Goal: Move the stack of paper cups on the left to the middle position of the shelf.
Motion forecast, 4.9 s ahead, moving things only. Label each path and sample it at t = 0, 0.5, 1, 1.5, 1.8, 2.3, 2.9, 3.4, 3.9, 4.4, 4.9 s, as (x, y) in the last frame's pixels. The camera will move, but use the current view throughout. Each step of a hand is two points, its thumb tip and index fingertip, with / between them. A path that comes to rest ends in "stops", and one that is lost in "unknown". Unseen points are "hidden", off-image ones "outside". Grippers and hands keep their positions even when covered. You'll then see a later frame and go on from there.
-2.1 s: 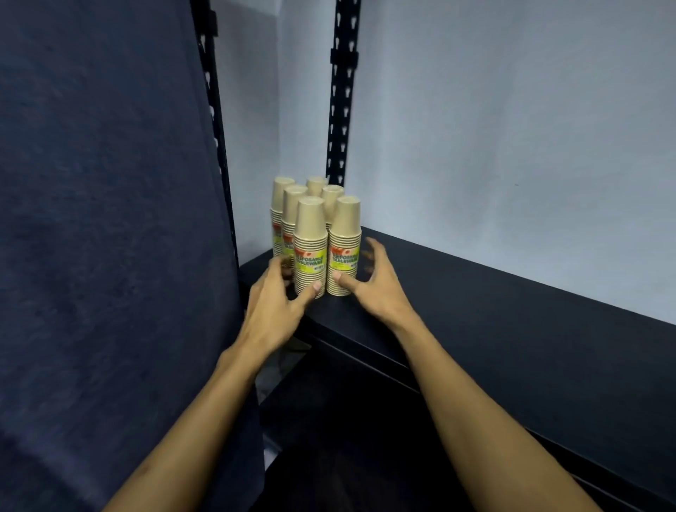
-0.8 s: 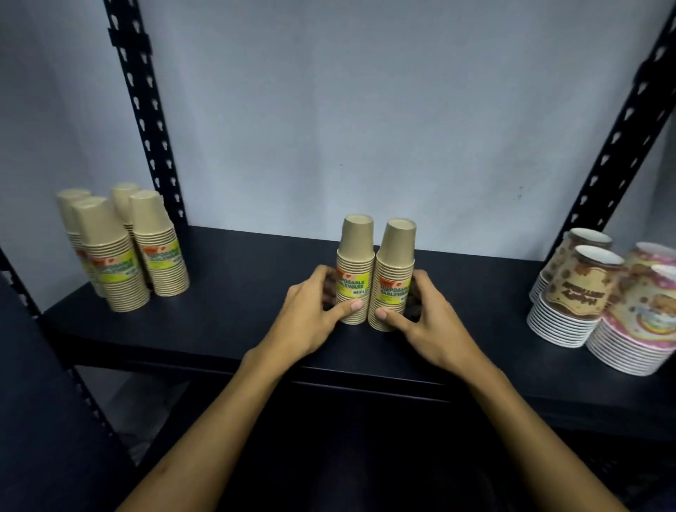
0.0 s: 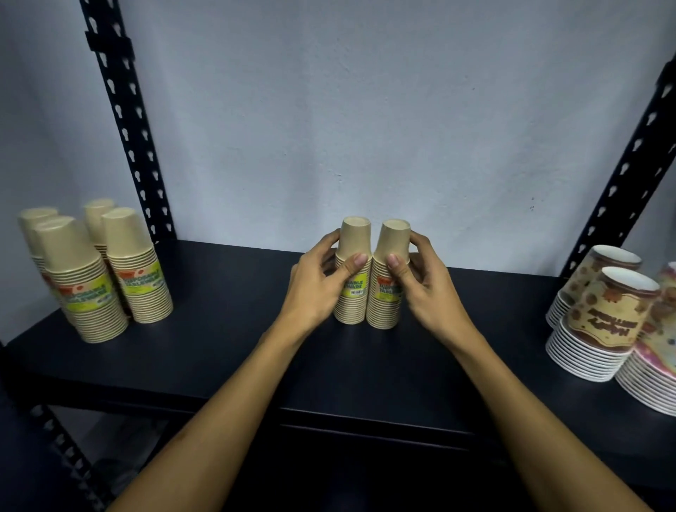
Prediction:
beige paper cup stack with yellow label: (354, 270) (354, 230) (355, 224) (354, 226) stops
beige paper cup stack with yellow label: (389, 273) (382, 234) (381, 225) stops
beige paper cup stack with yellow label: (81, 280) (81, 280) (81, 280) (81, 280) (81, 280) (81, 280) (81, 280) (81, 280) (81, 280) (85, 283) (97, 285)
left hand: (371, 255)/(349, 227) (365, 223)/(356, 200) (366, 238)/(345, 212) (362, 264)/(344, 237) (363, 263)/(344, 240) (352, 283)/(335, 265) (348, 326)/(329, 300) (301, 362)/(289, 322) (94, 277)/(84, 262) (72, 231)/(43, 217) (75, 241)/(63, 222)
right hand: (390, 256)/(395, 232) (383, 223)/(387, 205) (381, 225)/(387, 206) (369, 263)/(379, 236) (366, 265)/(383, 236) (379, 288)/(393, 274) (384, 322)/(394, 304) (335, 348)/(341, 328) (178, 321)/(197, 301) (100, 220)/(133, 209) (121, 242)/(140, 216)

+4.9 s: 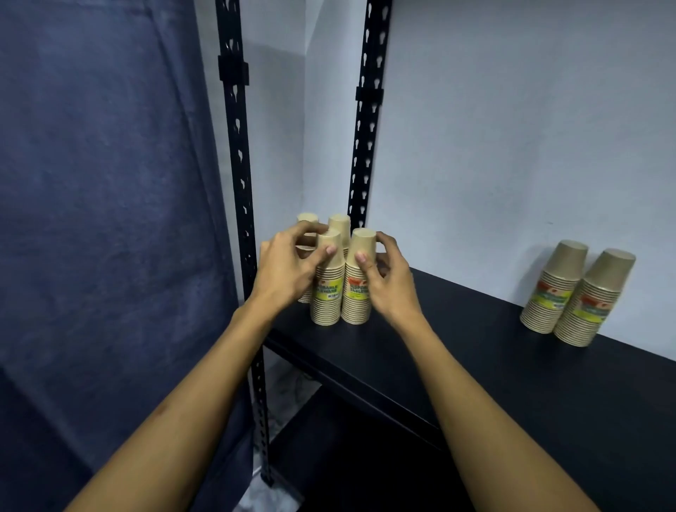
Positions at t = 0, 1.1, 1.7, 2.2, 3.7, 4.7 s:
beige paper cup stack with yellow label: (328, 278) (556, 365) (547, 360) (553, 319) (561, 303) (564, 297)
beige paper cup stack with yellow label: (359, 277) (625, 394) (615, 387) (608, 342) (612, 318) (617, 311)
left hand: (336, 245)/(328, 229) (574, 354)/(545, 278) (560, 417)/(538, 352) (568, 370)/(539, 321) (573, 348)/(535, 314) (544, 406)/(513, 359)
right hand: (357, 250)/(370, 232) (632, 380)/(652, 344) (574, 428)/(599, 389) (568, 377)/(592, 333) (570, 351)/(597, 330) (597, 420)/(614, 399)

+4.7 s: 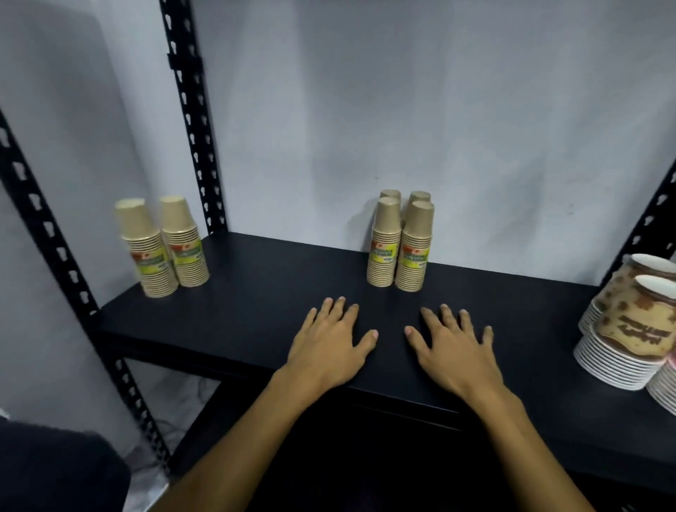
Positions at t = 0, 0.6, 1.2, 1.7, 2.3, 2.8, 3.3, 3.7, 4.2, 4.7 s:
beige paper cup stack with yellow label: (147, 248) (147, 248) (141, 248) (166, 251) (300, 269) (386, 292) (405, 297) (396, 288) (383, 261) (382, 259)
beige paper cup stack with yellow label: (185, 242) (185, 242) (180, 242) (202, 245) (333, 269) (424, 298) (448, 306) (436, 296) (417, 267) (415, 264)
left hand: (375, 327)/(356, 297) (246, 321)/(230, 301) (150, 228)/(113, 216) (174, 241)/(150, 225) (308, 265)/(294, 242) (395, 293)/(382, 257) (420, 347)/(398, 294) (409, 337)/(385, 300) (396, 300)/(373, 271) (395, 299)/(366, 276)
right hand: (410, 325)/(426, 306) (275, 335)/(279, 312) (171, 220)/(197, 208) (191, 226)/(203, 220) (331, 253)/(337, 246) (427, 283)/(430, 274) (424, 342)/(441, 304) (416, 334)/(432, 301) (398, 299)/(414, 271) (394, 298)/(417, 276)

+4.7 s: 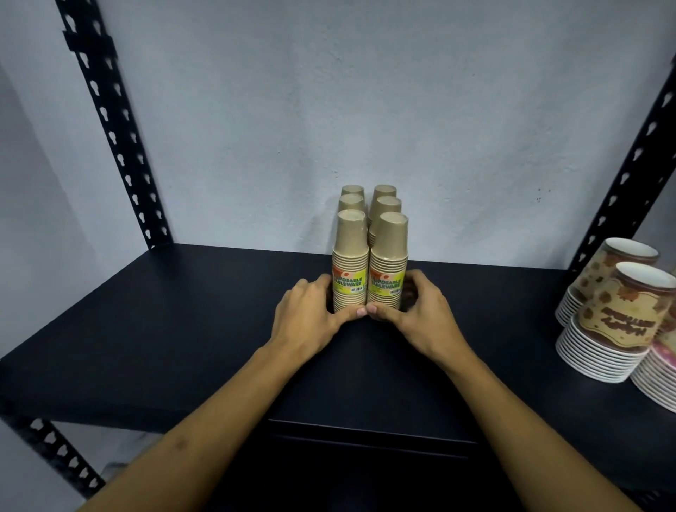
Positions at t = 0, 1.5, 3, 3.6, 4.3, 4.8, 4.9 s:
beige paper cup stack with yellow label: (351, 264) (350, 261) (341, 278) (322, 302) (319, 303) stops
beige paper cup stack with yellow label: (388, 267) (386, 264) (380, 282) (366, 304) (367, 305) (362, 310) (363, 310)
left hand: (368, 308)/(335, 284) (320, 256)/(315, 255) (327, 231)/(361, 243) (305, 248)/(345, 261) (296, 248)/(337, 259) (305, 324)/(290, 289) (323, 341)/(300, 300)
right hand: (367, 308)/(390, 279) (436, 247)/(436, 242) (391, 232)/(362, 246) (377, 251)/(350, 268) (384, 248)/(361, 259) (375, 329)/(389, 308) (360, 353)/(374, 327)

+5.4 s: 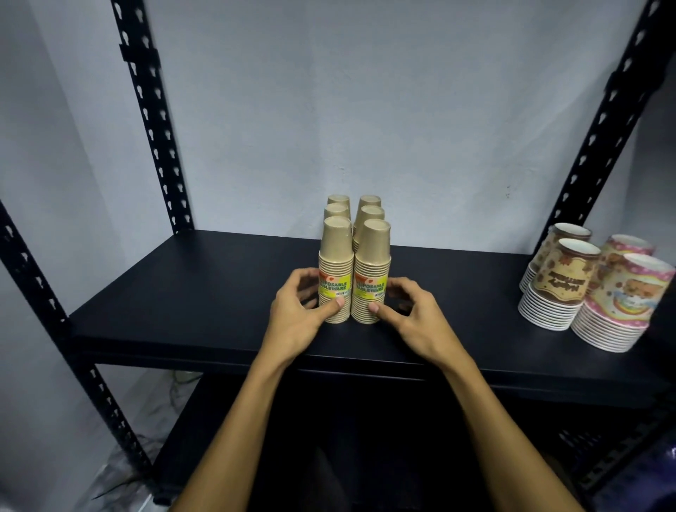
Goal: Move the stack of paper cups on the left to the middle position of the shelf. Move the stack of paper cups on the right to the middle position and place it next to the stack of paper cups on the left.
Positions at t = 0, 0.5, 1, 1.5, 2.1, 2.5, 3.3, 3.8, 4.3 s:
brown birthday paper cup stack: (559, 285) (559, 285) (559, 285) (559, 285) (559, 285) (553, 283) (416, 263) (401, 257) (399, 257)
pink teddy bear paper cup stack: (623, 303) (623, 303) (623, 303) (623, 303) (623, 303) (618, 301) (470, 269) (461, 262) (457, 257)
left hand: (344, 301)/(324, 275) (348, 305)/(324, 273) (341, 333)/(310, 315) (483, 348)/(469, 329) (601, 267)/(566, 226) (589, 262)/(577, 247) (440, 243)/(419, 227) (415, 237)/(396, 222) (417, 238)/(405, 216)
right hand: (369, 305)/(376, 284) (369, 307)/(381, 278) (416, 336)/(418, 312) (513, 356)/(513, 338) (651, 282)/(659, 260) (619, 274)/(637, 245) (463, 251)/(474, 226) (450, 246)/(462, 222) (444, 241)/(453, 221)

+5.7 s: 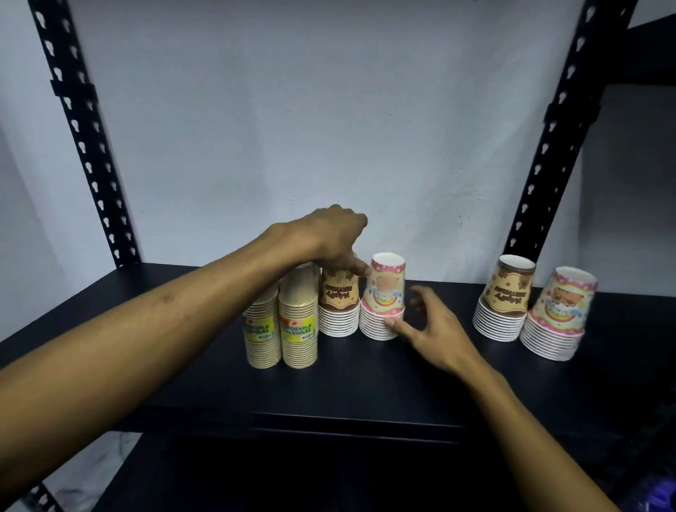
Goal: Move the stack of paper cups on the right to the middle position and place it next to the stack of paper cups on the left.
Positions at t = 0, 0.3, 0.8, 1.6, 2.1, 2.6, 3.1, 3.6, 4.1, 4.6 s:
pink teddy bear paper cup stack: (383, 296) (402, 292) stops
brown birthday paper cup stack: (505, 298) (505, 298) (505, 298) (511, 301) (503, 330) (442, 366) (433, 381) (407, 364) (357, 341) (353, 338)
pink teddy bear paper cup stack: (559, 314) (559, 314) (559, 314) (564, 314) (577, 348) (530, 397) (525, 421) (481, 387) (415, 348) (409, 347)
left hand: (369, 271)/(358, 227) (461, 307)/(448, 269) (494, 363)/(473, 327) (510, 337)/(480, 303) (489, 363)/(454, 326) (429, 392)/(386, 340) (433, 345)/(376, 276) (406, 316)/(399, 284) (360, 303)/(364, 275) (358, 303)/(364, 271)
right hand: (387, 320)/(408, 290) (449, 365)/(456, 351) (535, 374)/(569, 369) (525, 339)/(563, 318) (505, 365)/(542, 341) (444, 391)/(480, 354) (463, 366)/(496, 307) (434, 328)/(445, 291) (394, 309)/(400, 275) (393, 309)/(397, 273)

